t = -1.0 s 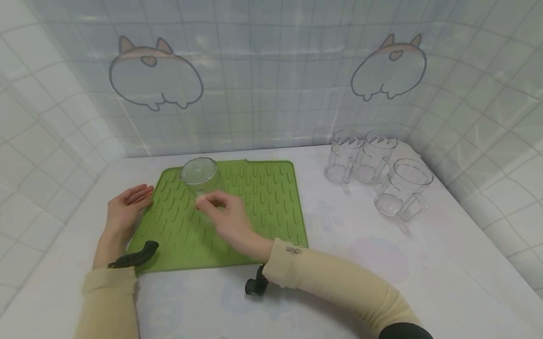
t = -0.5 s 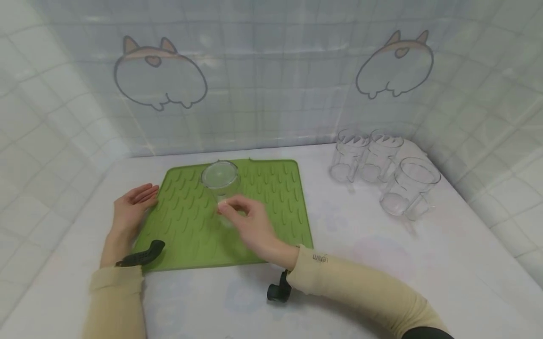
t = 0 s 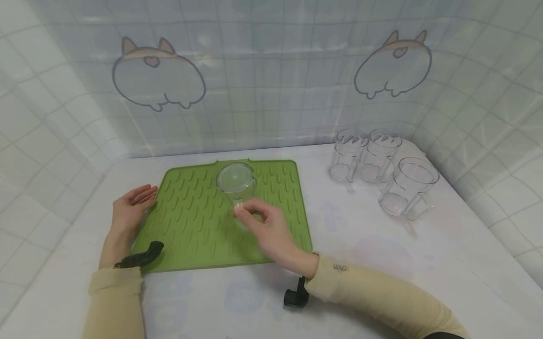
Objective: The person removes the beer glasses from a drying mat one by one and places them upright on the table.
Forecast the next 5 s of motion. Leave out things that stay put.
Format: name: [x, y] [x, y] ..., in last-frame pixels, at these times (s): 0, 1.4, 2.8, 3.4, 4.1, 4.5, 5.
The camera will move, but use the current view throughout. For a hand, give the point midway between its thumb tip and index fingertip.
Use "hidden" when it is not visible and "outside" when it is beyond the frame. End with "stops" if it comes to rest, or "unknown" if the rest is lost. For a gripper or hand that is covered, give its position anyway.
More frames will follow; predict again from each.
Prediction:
clear glass beer mug: [238, 188] [282, 189] [294, 181] [296, 180] [290, 182] [289, 187] [288, 188]
left hand: [143, 192] [143, 192] [189, 166] [223, 178] [259, 186] [265, 190] [264, 195]
right hand: [226, 214] [271, 215] [284, 205] [286, 205] [282, 214] [280, 222] [278, 225]

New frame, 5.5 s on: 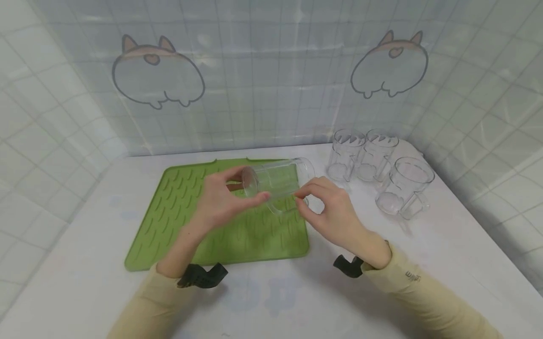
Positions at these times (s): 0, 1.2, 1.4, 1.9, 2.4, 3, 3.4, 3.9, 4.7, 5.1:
left hand: [254, 188] [243, 178] [242, 177] [242, 179] [243, 186] [252, 197] [254, 198] [255, 196] [215, 179] [168, 177]
right hand: [290, 201] [293, 192] [293, 190] [293, 189] [295, 187] [293, 190] [290, 193] stops

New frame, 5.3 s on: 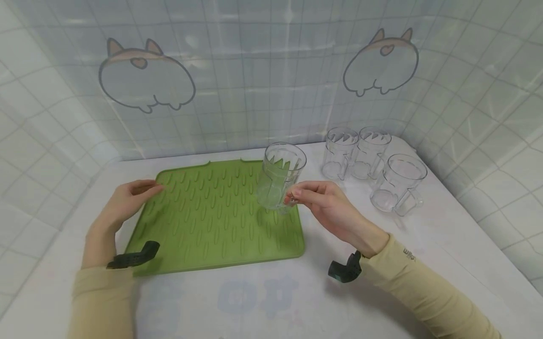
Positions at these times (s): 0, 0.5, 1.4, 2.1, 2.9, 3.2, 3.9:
clear glass beer mug: [280, 176] [281, 176] [286, 178] [302, 178] [324, 182] [335, 184] [348, 185]
left hand: [148, 184] [137, 190] [134, 200] stops
right hand: [283, 197] [283, 196] [286, 198] [301, 197] [324, 199] [334, 200] [348, 201]

